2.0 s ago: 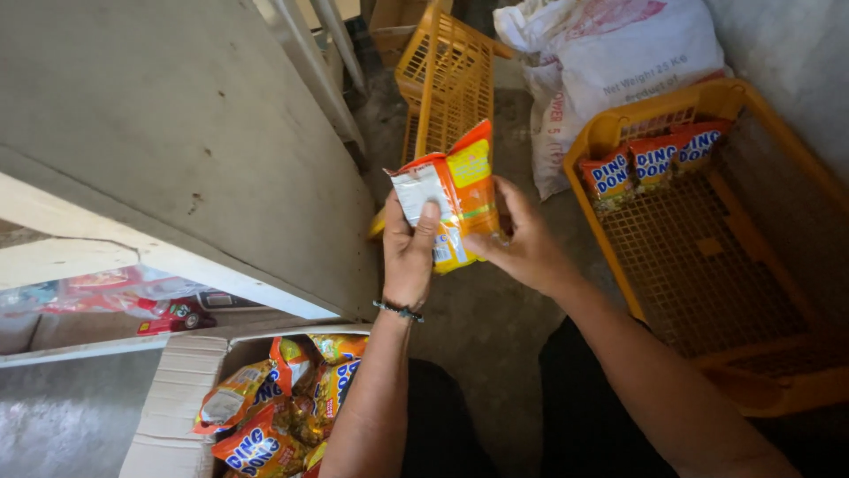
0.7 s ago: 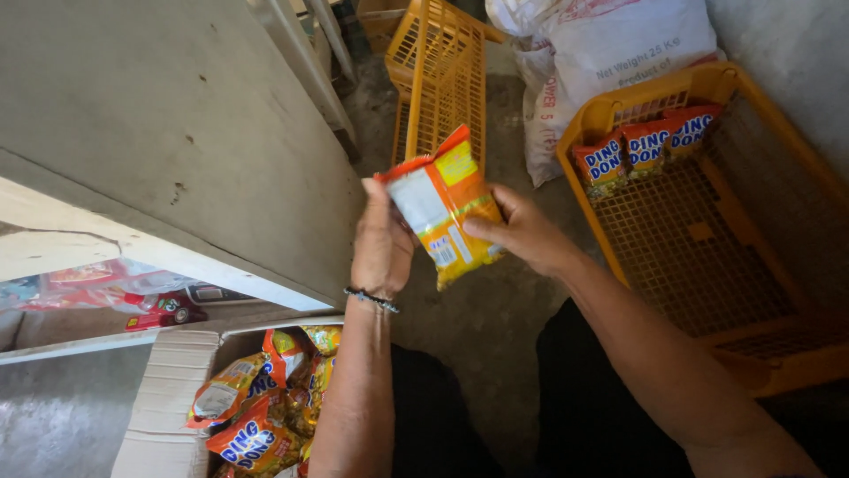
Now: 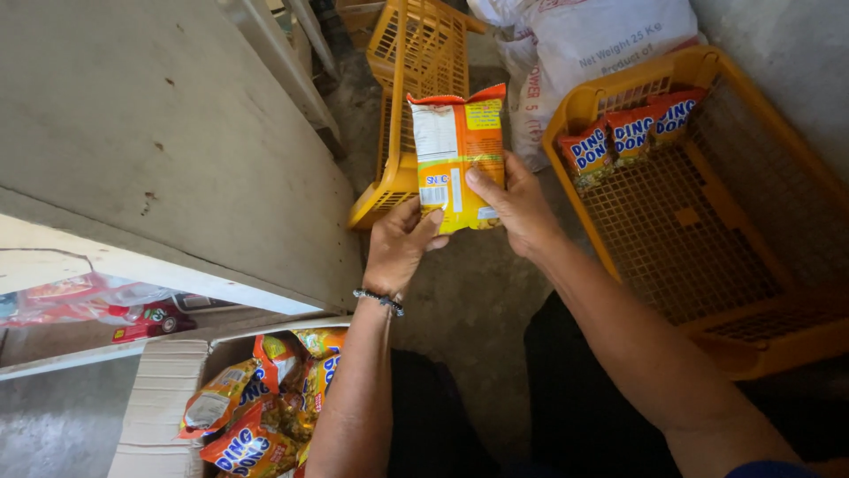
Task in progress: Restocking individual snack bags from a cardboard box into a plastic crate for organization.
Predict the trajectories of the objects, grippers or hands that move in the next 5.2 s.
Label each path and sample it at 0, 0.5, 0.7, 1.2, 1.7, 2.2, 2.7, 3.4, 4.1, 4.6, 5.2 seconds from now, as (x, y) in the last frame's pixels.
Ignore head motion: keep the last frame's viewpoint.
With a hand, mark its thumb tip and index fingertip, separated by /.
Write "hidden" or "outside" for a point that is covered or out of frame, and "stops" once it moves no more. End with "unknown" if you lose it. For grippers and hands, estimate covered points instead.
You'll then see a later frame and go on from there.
orange and yellow Ding Dong snack bag: (459, 159) (464, 154) (476, 136) (429, 175) (436, 179) (439, 177) (438, 175) stops
left hand: (434, 208)/(438, 195) (431, 213)/(435, 193) (424, 201)/(429, 185) (385, 193)/(381, 184) (362, 194)/(380, 197) (363, 191)/(381, 195) (361, 188)/(379, 192) stops
right hand: (470, 174)/(473, 156) (479, 168)/(485, 147) (475, 168)/(486, 136) (504, 153)/(494, 142) (510, 151)/(507, 159) (516, 146)/(511, 156) stops

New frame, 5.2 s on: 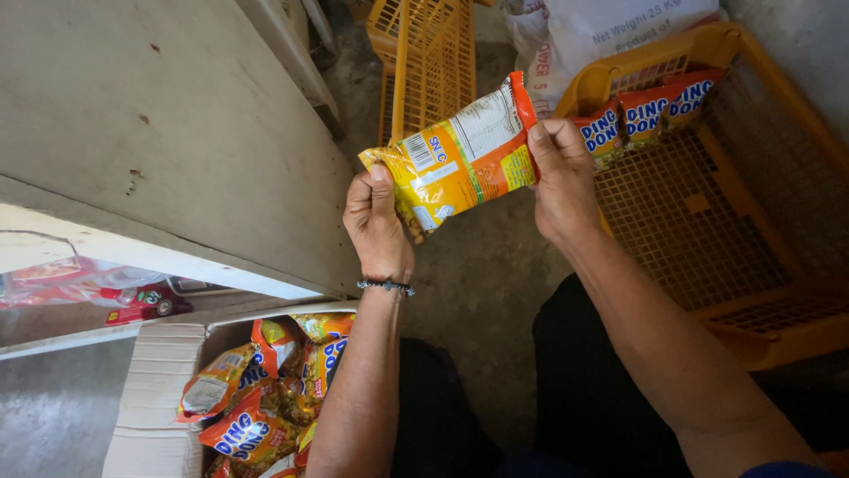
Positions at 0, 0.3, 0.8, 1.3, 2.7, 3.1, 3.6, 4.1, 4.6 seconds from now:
orange and yellow Ding Dong snack bag: (454, 155) (454, 156) (454, 156) (455, 157) (426, 158) (457, 159) (515, 120) (594, 144) (687, 168)
left hand: (376, 173)/(393, 172) (377, 174)/(395, 174) (377, 172)/(395, 177) (377, 170)/(395, 172) (452, 203)/(456, 168) (480, 187)/(491, 155) (556, 122)/(549, 103) (616, 139)/(611, 138) (674, 186)/(663, 177)
right hand: (538, 127)/(528, 138) (540, 128)/(529, 139) (539, 127)/(528, 139) (536, 130)/(528, 140) (451, 220)/(486, 137) (464, 223)/(524, 126) (540, 181)/(604, 101) (597, 171)/(656, 116) (677, 169)/(731, 151)

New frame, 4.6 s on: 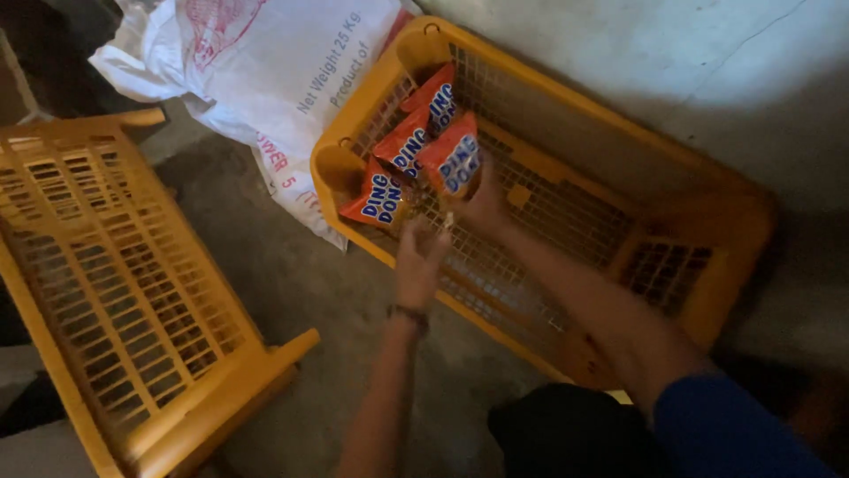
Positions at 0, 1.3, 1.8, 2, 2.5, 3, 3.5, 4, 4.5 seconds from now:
orange and yellow Ding Dong snack bag: (454, 162) (461, 99) (423, 108) stops
left hand: (444, 233)/(431, 220) (450, 352)/(447, 338) outside/(325, 462) outside outside outside outside outside outside
right hand: (440, 192)/(471, 142) (456, 158)/(474, 100) (420, 230)/(426, 195) (342, 314)/(342, 287) outside outside outside outside outside

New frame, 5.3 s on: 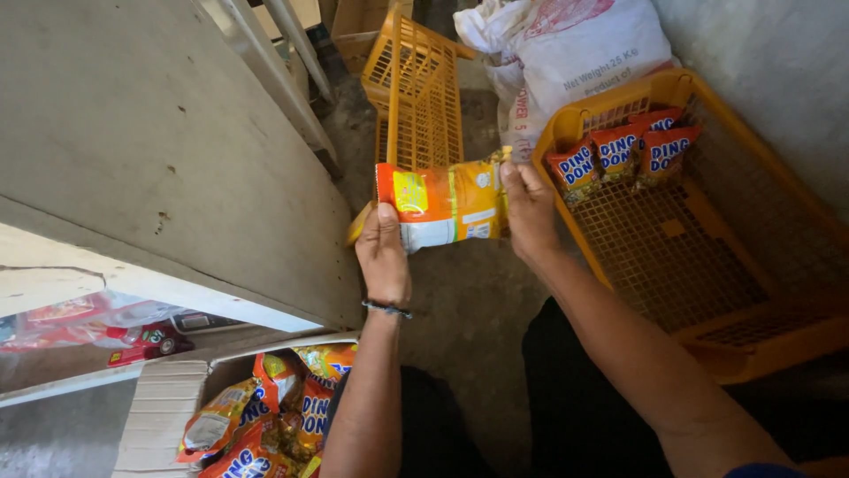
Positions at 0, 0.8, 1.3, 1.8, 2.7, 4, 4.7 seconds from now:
orange and yellow Ding Dong snack bag: (444, 204) (451, 202) (449, 200) (448, 203) (438, 223) (434, 228) (434, 243)
left hand: (383, 207)/(402, 203) (376, 208)/(398, 205) (375, 210)/(394, 210) (375, 211)/(394, 208) (361, 204)/(382, 210) (354, 207)/(371, 209) (411, 253)/(397, 178)
right hand: (505, 168)/(496, 180) (525, 166)/(504, 176) (523, 167)/(506, 184) (522, 168)/(505, 184) (497, 179)/(493, 194) (487, 185)/(482, 191) (450, 229)/(435, 241)

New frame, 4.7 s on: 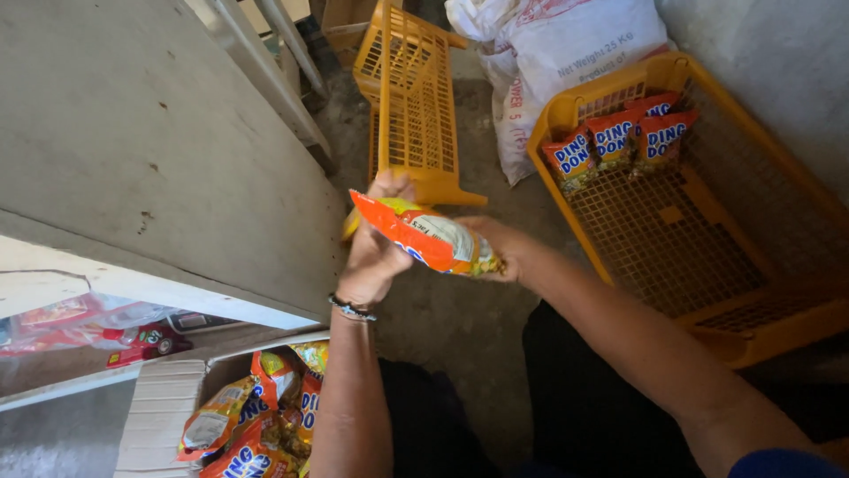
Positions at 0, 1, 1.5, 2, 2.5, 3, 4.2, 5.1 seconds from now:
orange and yellow Ding Dong snack bag: (427, 236) (410, 222) (410, 218) (395, 211) (402, 209) (392, 201) (394, 198) (427, 197)
left hand: (405, 247)/(389, 172) (380, 199)/(399, 191) (363, 196)/(393, 192) (372, 200)/(383, 189) (372, 201)/(387, 188) (350, 201)/(365, 185) (382, 202)/(376, 187) (412, 210)/(413, 186)
right hand: (445, 222)/(431, 235) (432, 234)/(419, 219) (450, 208)/(430, 222) (439, 228)/(428, 208) (451, 209)/(437, 214) (425, 250)/(419, 246) (438, 229)/(435, 233) (423, 257)/(461, 163)

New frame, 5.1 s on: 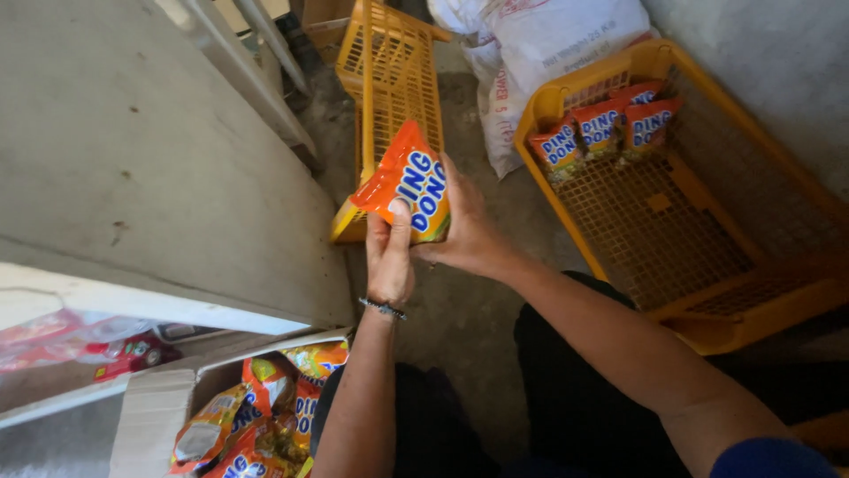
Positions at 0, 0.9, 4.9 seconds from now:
orange and yellow Ding Dong snack bag: (411, 190) (439, 154) (607, 152)
right hand: (410, 252)/(444, 154) (439, 199)/(466, 134) (561, 173)/(563, 180)

